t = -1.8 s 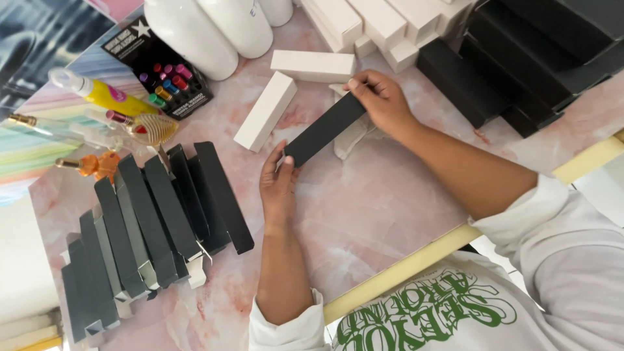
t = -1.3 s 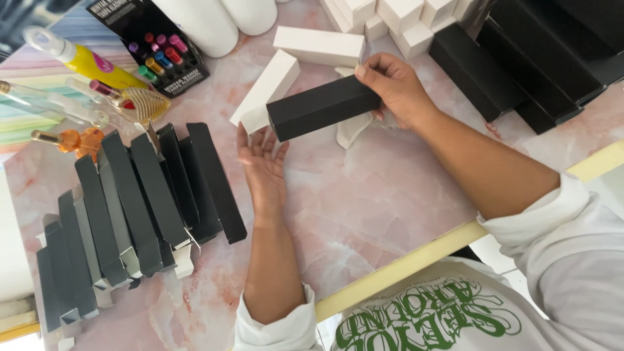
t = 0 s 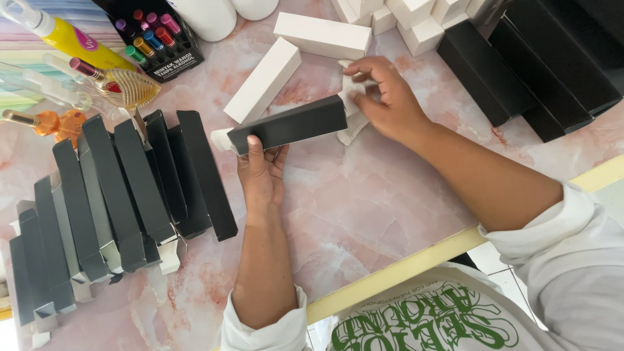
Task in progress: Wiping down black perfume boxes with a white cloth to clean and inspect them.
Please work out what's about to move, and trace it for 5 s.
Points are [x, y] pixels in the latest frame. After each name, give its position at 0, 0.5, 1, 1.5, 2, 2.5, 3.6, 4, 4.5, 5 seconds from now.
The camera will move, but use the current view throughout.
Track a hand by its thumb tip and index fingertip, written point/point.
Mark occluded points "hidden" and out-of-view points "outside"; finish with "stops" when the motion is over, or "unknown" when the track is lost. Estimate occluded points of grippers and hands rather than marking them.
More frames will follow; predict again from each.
black perfume box: [289, 126] [302, 142] [333, 172] [303, 112] [318, 123] [333, 136] [334, 122] [336, 126] [340, 117] [338, 119]
white cloth: [354, 105] [354, 105] [354, 105] [346, 101] [368, 67] [318, 99] [303, 160] [316, 149] [296, 153] [302, 172]
left hand: [250, 138]/[253, 127] [256, 137]/[257, 128] [335, 164]/[329, 146] [312, 147]/[309, 143] [321, 148]/[291, 119] [340, 186]/[338, 171] [346, 207]/[340, 181] [346, 210]/[342, 184] [344, 211]/[341, 185] [344, 206]/[340, 190]
right hand: [356, 95]/[347, 75] [333, 158]/[319, 142] [325, 135]/[328, 113] [369, 58]/[364, 65] [378, 74]/[390, 50] [342, 107]/[325, 91] [339, 157]/[306, 153] [347, 152]/[338, 156] [324, 161]/[306, 156] [331, 181]/[315, 179]

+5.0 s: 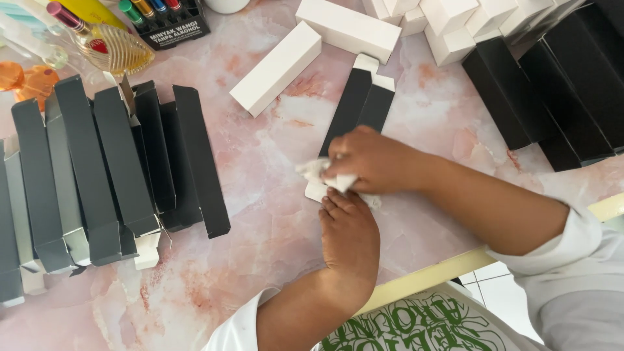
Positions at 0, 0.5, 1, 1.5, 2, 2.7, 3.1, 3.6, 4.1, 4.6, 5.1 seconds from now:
black perfume box: [355, 121] [356, 119] [350, 119] [365, 131] [347, 147] [347, 153] [345, 154] [347, 150] [349, 149] [343, 162] [354, 138]
white cloth: [331, 178] [327, 180] [350, 160] [417, 58] [350, 149] [348, 100] [337, 119] [357, 116] [367, 104] [333, 130] [330, 188]
left hand: [350, 214]/[347, 196] [347, 218]/[346, 195] [347, 213]/[344, 187] [382, 194]/[335, 143] [321, 187]/[303, 144] [336, 207]/[309, 170] [335, 208]/[307, 167] [334, 209]/[307, 163] [334, 215]/[305, 161] [335, 218]/[298, 160] [334, 221]/[302, 162]
right hand: [342, 186]/[325, 183] [347, 185]/[327, 184] [359, 161]/[341, 164] [411, 68]/[447, 6] [351, 157]/[355, 117] [353, 117]/[355, 108] [348, 137]/[347, 123] [360, 135]/[363, 117] [371, 120]/[373, 107] [342, 153]/[340, 136] [333, 202]/[328, 188]

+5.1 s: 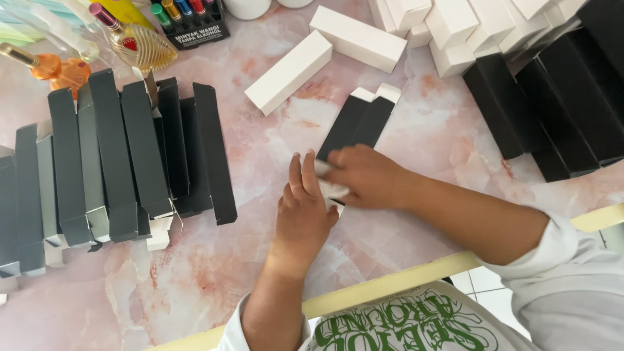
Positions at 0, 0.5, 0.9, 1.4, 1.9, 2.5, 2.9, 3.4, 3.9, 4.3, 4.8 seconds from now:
black perfume box: [355, 137] [359, 142] [361, 144] [357, 155] [350, 162] [356, 140] [354, 139] [340, 141] [355, 136] [355, 149] [353, 146]
white cloth: [330, 181] [415, 68] [419, 87] [367, 100] [358, 111] [338, 189] [334, 195] [383, 85] [359, 143] [362, 88] [373, 89]
left hand: [332, 213]/[305, 155] [372, 196]/[334, 155] [343, 175]/[340, 155] [337, 203]/[323, 165] [333, 210]/[314, 161] [330, 210]/[305, 157] [322, 225]/[306, 155] [357, 195]/[308, 149] [348, 199]/[303, 141] [342, 198]/[304, 141] [349, 201]/[356, 157]
right hand: [332, 196]/[328, 182] [404, 78]/[412, 74] [403, 97]/[422, 81] [373, 121]/[372, 107] [363, 133]/[368, 122] [353, 202]/[338, 190] [343, 209]/[336, 199] [380, 100]/[387, 97] [361, 162]/[367, 135] [369, 111]/[366, 91] [378, 111]/[380, 101]

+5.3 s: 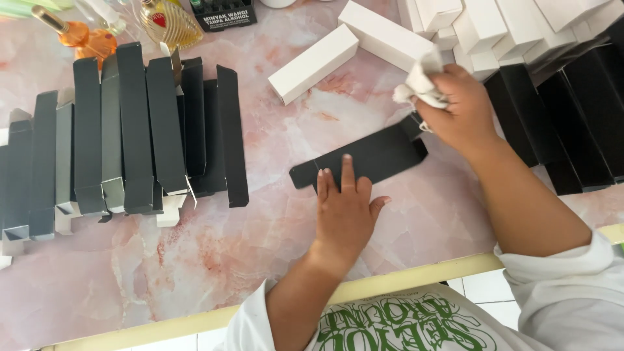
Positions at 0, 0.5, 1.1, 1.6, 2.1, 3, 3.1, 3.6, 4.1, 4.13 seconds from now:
black perfume box: [363, 159] [373, 183] [373, 187] [372, 176] [367, 162] [341, 91] [360, 107] [374, 115] [329, 89] [331, 89]
white cloth: [421, 86] [364, 156] [368, 166] [364, 134] [448, 66] [383, 147] [386, 149] [409, 115] [387, 149] [387, 149]
left hand: [388, 197]/[360, 192] [360, 186]/[373, 173] [365, 199]/[350, 172] [360, 190]/[354, 151] [369, 189]/[327, 136] [342, 137]/[332, 124] [351, 148]/[344, 132] [364, 149]/[356, 137] [336, 133]/[322, 119] [329, 135]/[324, 121]
right hand: [413, 101]/[412, 87] [372, 166]/[363, 158] [372, 170]/[360, 164] [374, 139]/[361, 127] [495, 11]/[483, 43] [360, 145]/[352, 132] [374, 140]/[380, 119] [406, 97]/[442, 69] [352, 168]/[349, 146] [354, 164]/[351, 143]

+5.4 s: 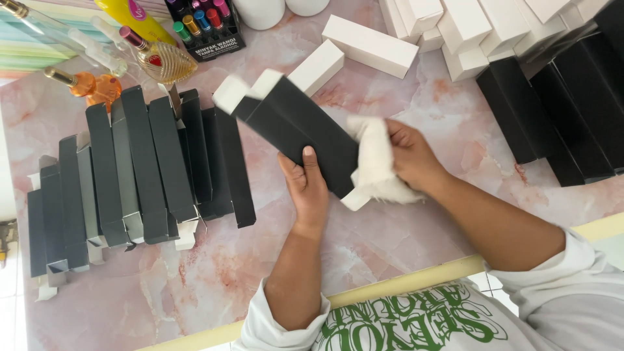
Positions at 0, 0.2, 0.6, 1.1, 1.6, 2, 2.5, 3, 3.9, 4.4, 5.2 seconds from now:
black perfume box: [300, 135] [311, 136] [370, 162] [374, 163] [379, 180] [385, 178] [380, 177] [377, 176] [379, 167] [312, 126] [292, 133]
white cloth: [378, 162] [396, 123] [394, 138] [410, 109] [398, 133] [413, 119] [399, 99] [396, 124] [427, 93] [356, 155] [370, 163]
left hand: [303, 151]/[304, 145] [314, 150]/[313, 150] [364, 171]/[354, 170] [366, 173]/[360, 167] [370, 183]/[367, 172] [377, 187]/[375, 172] [366, 181]/[365, 166] [367, 181]/[364, 164] [366, 175]/[367, 157] [313, 143]/[334, 139] [290, 152]/[291, 143]
right hand: [370, 146]/[372, 131] [366, 148]/[366, 135] [381, 125]/[387, 113] [393, 107]/[403, 95] [395, 123]/[392, 101] [415, 85]/[414, 83] [406, 96]/[399, 103] [403, 142]/[396, 136] [437, 85]/[446, 70] [343, 180]/[324, 172] [365, 150]/[372, 141]

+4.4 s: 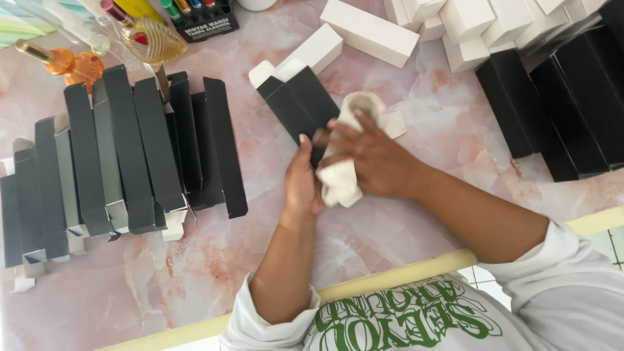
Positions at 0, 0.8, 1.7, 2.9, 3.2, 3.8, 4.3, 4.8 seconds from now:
black perfume box: [307, 115] [286, 121] [277, 125] [294, 142] [274, 136] [315, 125] [361, 163] [357, 169]
white cloth: [353, 146] [366, 154] [360, 167] [356, 175] [388, 136] [353, 156] [357, 117] [348, 132]
left hand: [308, 133]/[329, 129] [284, 141]/[285, 131] [272, 145]/[278, 144] [307, 158]/[285, 137] [276, 151]/[264, 140] [316, 154]/[322, 135] [301, 165]/[353, 139] [322, 170]/[348, 155]
right hand: [338, 171]/[320, 163] [362, 141]/[369, 132] [356, 142]/[350, 132] [364, 136]/[365, 148] [416, 124]/[433, 90] [332, 227]/[337, 199] [352, 157]/[356, 98] [353, 152]/[339, 114]

